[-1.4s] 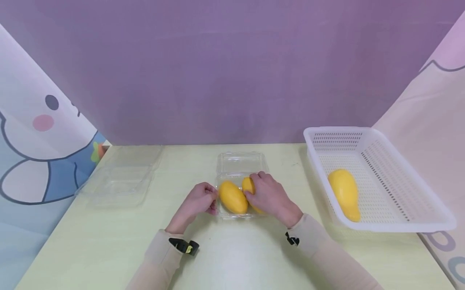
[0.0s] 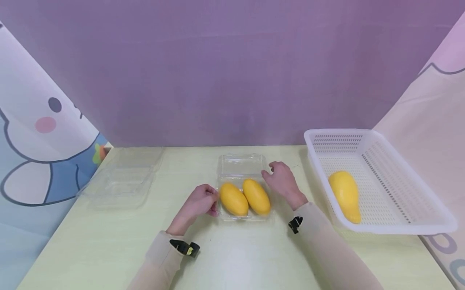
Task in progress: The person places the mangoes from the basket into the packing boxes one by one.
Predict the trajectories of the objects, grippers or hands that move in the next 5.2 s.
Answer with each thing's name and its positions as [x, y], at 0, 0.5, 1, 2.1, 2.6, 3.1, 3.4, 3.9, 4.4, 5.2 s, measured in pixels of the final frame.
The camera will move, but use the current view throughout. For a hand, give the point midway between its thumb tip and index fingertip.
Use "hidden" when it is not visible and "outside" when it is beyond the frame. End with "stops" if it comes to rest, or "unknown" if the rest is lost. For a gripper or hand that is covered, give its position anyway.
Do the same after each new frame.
right hand: [265, 168] [265, 169] [266, 166] [270, 150] [271, 144] [273, 146] [274, 154] [274, 167] [273, 179] [270, 190]

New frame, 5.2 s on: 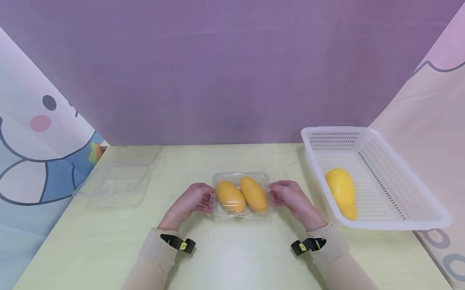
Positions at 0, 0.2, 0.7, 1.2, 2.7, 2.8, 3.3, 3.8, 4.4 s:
left hand: [214, 193] [213, 194] [213, 194] [215, 192] [215, 192] [215, 192] [215, 193] [212, 199] [214, 205]
right hand: [268, 188] [267, 188] [267, 188] [267, 188] [269, 215] stops

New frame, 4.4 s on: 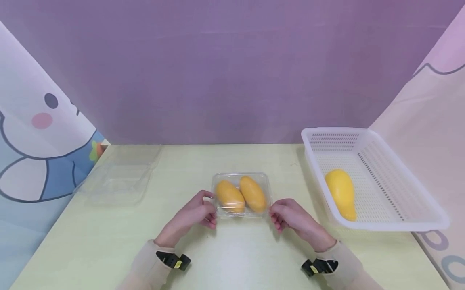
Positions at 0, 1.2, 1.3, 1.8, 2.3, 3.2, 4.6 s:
small yellow mango: [253, 194] [254, 187] [253, 185] [253, 180] [253, 177] [256, 169] [265, 159]
small yellow mango: [230, 197] [234, 192] [235, 191] [235, 189] [235, 186] [239, 179] [250, 168]
clear plastic clamshell box: [241, 195] [244, 190] [244, 190] [246, 188] [247, 186] [250, 179] [259, 167]
left hand: [214, 204] [219, 199] [219, 199] [221, 198] [220, 195] [184, 178] [105, 165]
right hand: [269, 215] [257, 191] [248, 192] [238, 192] [239, 188] [243, 180] [253, 169]

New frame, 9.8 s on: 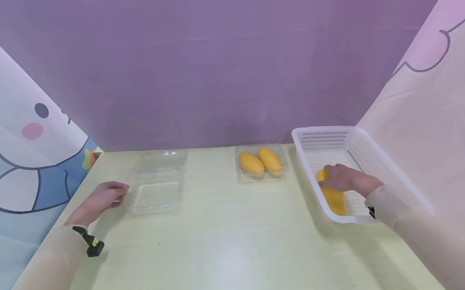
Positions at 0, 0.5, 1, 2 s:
clear plastic clamshell box: [159, 183] [166, 183] [172, 183] hidden
large yellow mango: [332, 193] [334, 193] [341, 189] hidden
left hand: [125, 189] [132, 190] [138, 190] unknown

